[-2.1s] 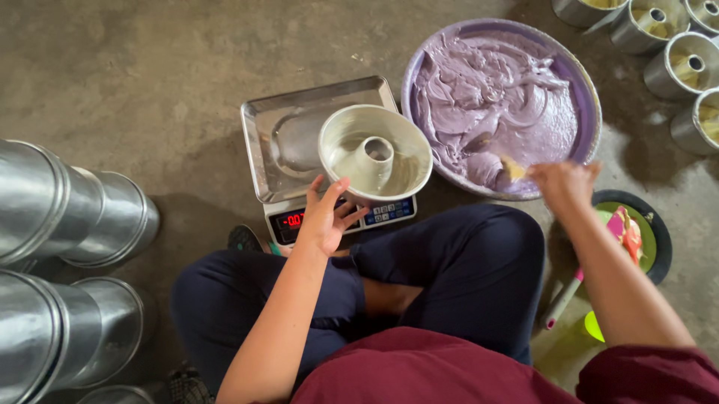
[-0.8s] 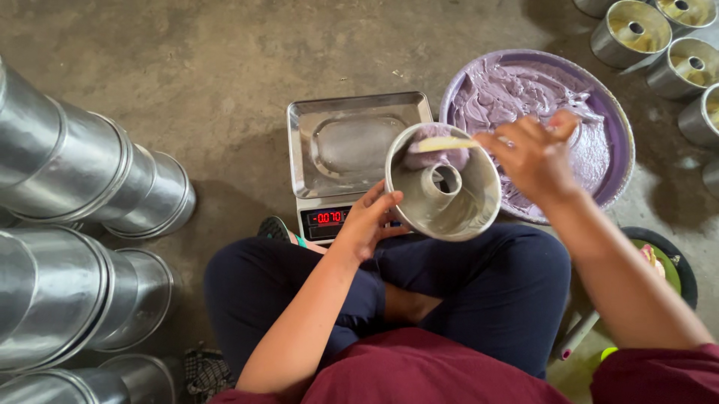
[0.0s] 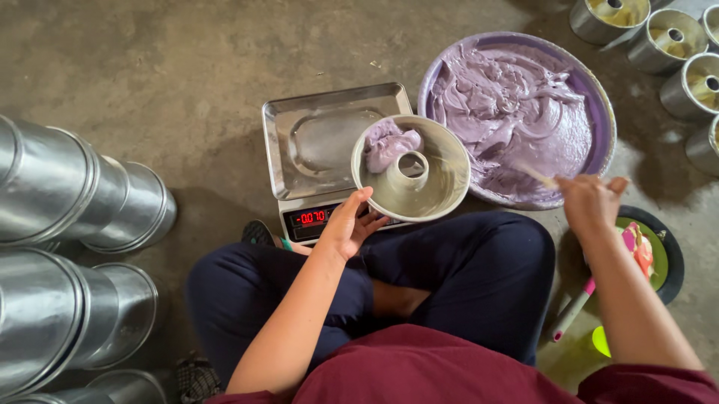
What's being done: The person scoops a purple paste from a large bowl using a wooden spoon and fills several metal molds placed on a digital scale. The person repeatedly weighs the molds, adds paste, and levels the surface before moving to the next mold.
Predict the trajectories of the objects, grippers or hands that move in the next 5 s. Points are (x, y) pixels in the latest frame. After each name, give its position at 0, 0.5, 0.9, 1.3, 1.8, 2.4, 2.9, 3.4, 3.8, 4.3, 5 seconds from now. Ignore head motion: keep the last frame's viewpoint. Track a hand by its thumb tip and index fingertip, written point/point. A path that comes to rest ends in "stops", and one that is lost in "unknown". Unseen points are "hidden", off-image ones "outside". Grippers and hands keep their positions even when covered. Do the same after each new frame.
batter-coated spoon: (535, 175) (470, 141) (435, 117) (427, 128) (519, 187) (496, 177) (435, 124) (399, 108) (436, 77) (409, 122) (519, 128)
metal tube cake mold: (410, 168) (387, 158) (408, 167) (416, 161) (413, 168) (397, 163) (393, 162) (352, 140) (346, 142) stops
left hand: (366, 191)/(373, 191) (357, 187)/(359, 185) (380, 195)/(378, 189) (382, 193)/(377, 182) (376, 199)/(382, 196) (374, 200)/(369, 186) (378, 196)/(375, 188) (346, 166)/(346, 168) (312, 185)/(308, 178) (294, 187)/(290, 178) (408, 193)/(409, 185)
right hand: (566, 186)/(557, 181) (486, 157)/(485, 163) (486, 118)/(470, 114) (478, 130)/(460, 125) (568, 204)/(557, 201) (519, 186)/(517, 184) (470, 133)/(466, 126) (421, 123)/(423, 115) (440, 116)/(439, 102) (417, 154)/(415, 140) (531, 162)/(532, 142)

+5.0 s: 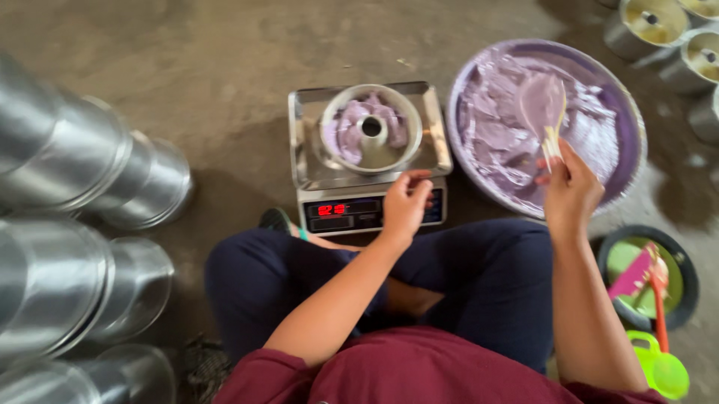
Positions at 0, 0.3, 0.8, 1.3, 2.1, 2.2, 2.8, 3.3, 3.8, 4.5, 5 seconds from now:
batter-coated spoon: (546, 121) (597, 175) (570, 171) (512, 169) (359, 121) (365, 107) (402, 110) (384, 138) (502, 106) (446, 100) (392, 87)
left hand: (427, 182)/(428, 174) (490, 195)/(492, 189) (482, 183)/(483, 177) (424, 176)/(425, 169) (334, 166)/(332, 158) (330, 166)/(329, 157) (323, 160)/(323, 152) (342, 167)/(340, 159) (396, 162)/(393, 156) (387, 169)/(386, 161) (294, 159)/(297, 156)
right hand: (556, 156)/(559, 136) (606, 211)/(604, 191) (594, 218)/(585, 200) (530, 182)/(528, 175) (377, 149)/(372, 138) (386, 137)/(375, 132) (425, 128)/(417, 127) (410, 137)/(397, 128) (517, 136)/(515, 134) (464, 146)/(457, 138) (416, 124)/(399, 124)

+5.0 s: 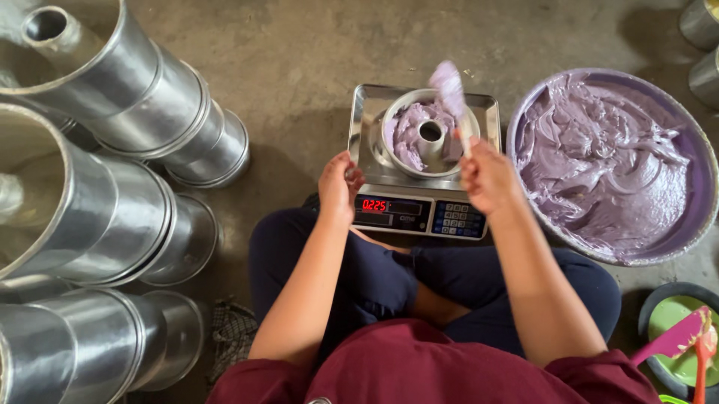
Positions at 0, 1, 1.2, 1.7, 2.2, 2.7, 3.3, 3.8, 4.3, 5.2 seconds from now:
batter-coated spoon: (455, 103) (404, 150) (410, 130) (409, 126) (424, 105) (398, 122) (423, 105) (438, 112) (439, 122) (453, 104)
metal tube cake mold: (430, 134) (426, 138) (429, 139) (430, 137) (433, 148) (425, 150) (418, 140) (420, 141) (417, 142) (411, 128)
left hand: (345, 157)/(348, 155) (396, 162)/(390, 156) (397, 162)/(391, 152) (402, 163)/(392, 146) (391, 158)/(390, 151) (384, 147)/(383, 144) (374, 141)/(372, 149) (380, 148)/(375, 150) (378, 151)/(369, 150) (362, 144)/(344, 136)
right hand: (472, 143)/(454, 140) (427, 142)/(417, 145) (428, 132)/(430, 131) (422, 120)/(415, 107) (435, 91)/(445, 77) (415, 109)/(421, 102) (441, 97)/(446, 98) (454, 108)/(455, 110) (464, 123)/(459, 121) (477, 136)/(458, 142)

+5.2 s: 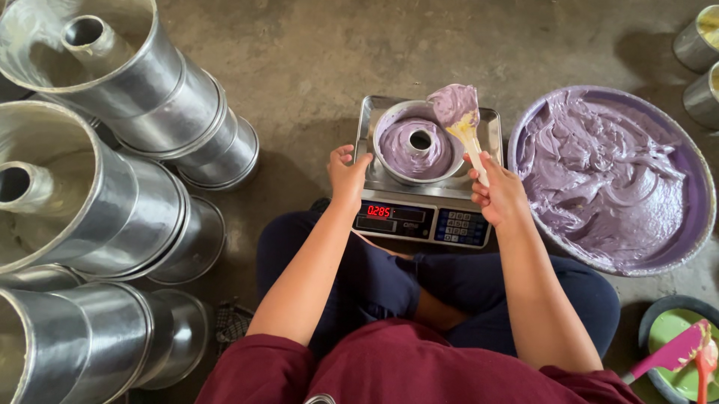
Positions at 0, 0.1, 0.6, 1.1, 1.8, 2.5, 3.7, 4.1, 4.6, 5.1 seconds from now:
batter-coated spoon: (462, 121) (457, 122) (432, 140) (386, 83) (437, 74) (319, 82) (606, 165) (560, 220) (557, 221) (562, 121)
metal tube cake mold: (419, 143) (419, 144) (418, 149) (314, 103) hidden hidden hidden hidden hidden hidden
metal tube cake mold: (90, 47) (90, 47) (90, 47) (90, 47) (90, 47) (90, 47) (466, 163) (468, 163) (461, 152) (487, 163)
left hand: (370, 157)/(352, 148) (370, 158)/(352, 150) (391, 169)/(383, 168) (300, 137)/(303, 133) (424, 85)/(416, 68) (125, 61)/(153, 78) (426, 178)/(425, 182) (425, 179)/(424, 182) (421, 171)/(414, 170) (450, 176)/(429, 172)
right hand: (484, 154)/(465, 159) (481, 156)/(462, 161) (459, 170)/(442, 175) (411, 119)/(394, 123) (453, 112)/(434, 113) (347, 120)/(331, 127) (613, 191)/(611, 188) (598, 227)/(583, 225) (578, 233)/(581, 235) (584, 150)/(585, 146)

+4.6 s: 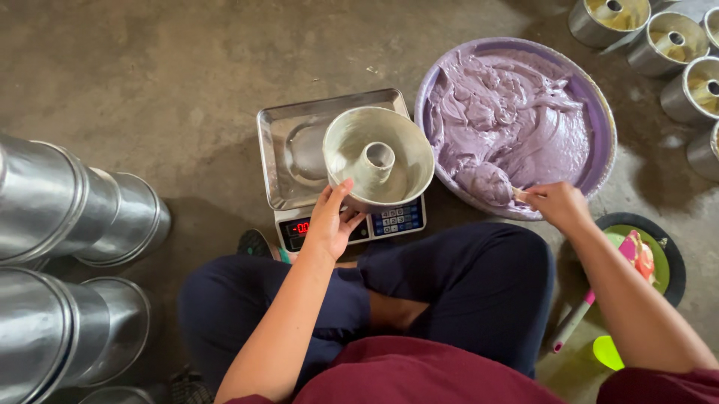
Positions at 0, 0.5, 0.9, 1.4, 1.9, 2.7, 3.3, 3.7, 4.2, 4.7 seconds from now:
batter-coated spoon: (501, 187) (475, 95) (446, 118) (513, 115) (526, 185) (461, 138) (511, 119) (549, 178) (491, 177) (422, 146)
metal tube cake mold: (377, 158) (407, 164) (428, 184) (423, 191) (411, 186) (419, 180) (428, 184) (428, 186) (395, 173) (379, 173)
left hand: (346, 183)/(343, 179) (376, 182)/(360, 176) (384, 193)/(385, 186) (386, 205)/(389, 198) (365, 206)/(372, 205) (391, 202)/(382, 201) (402, 213)/(389, 202) (390, 213)/(389, 210) (372, 207)/(366, 198) (368, 207)/(364, 204)
right hand: (522, 196)/(526, 196) (503, 122)/(503, 116) (507, 120)/(503, 120) (538, 147)/(543, 133) (565, 195)/(554, 192) (505, 143)/(505, 141) (538, 156)/(540, 141) (589, 202)/(576, 198) (515, 192)/(512, 193) (452, 151)/(452, 146)

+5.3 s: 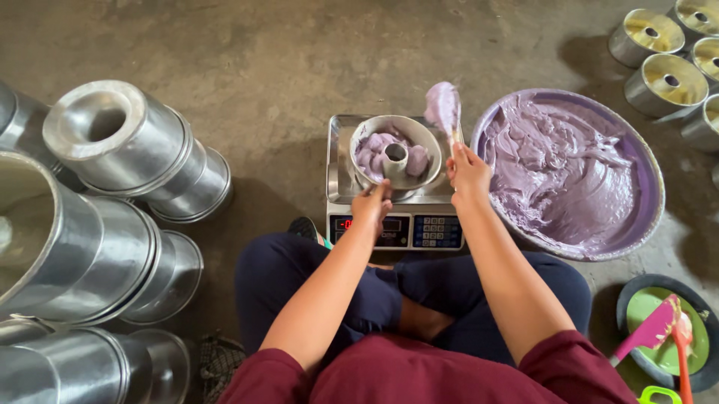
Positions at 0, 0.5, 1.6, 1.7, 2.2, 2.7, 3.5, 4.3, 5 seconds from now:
batter-coated spoon: (447, 118) (466, 135) (595, 200) (577, 216) (539, 199) (466, 139) (611, 175) (545, 180) (368, 147)
left hand: (386, 183)/(382, 184) (325, 185)/(321, 178) (453, 217)/(454, 210) (448, 214)/(448, 208) (403, 199)/(404, 192) (358, 193)/(358, 185) (337, 184)/(338, 178) (343, 177)/(343, 172) (367, 175)/(359, 162)
right hand: (456, 143)/(450, 141) (475, 167)/(470, 160) (613, 230)/(612, 218) (608, 250)/(603, 232) (569, 220)/(558, 210) (481, 182)/(482, 170) (613, 217)/(618, 197) (566, 198)/(565, 189) (383, 135)/(384, 135)

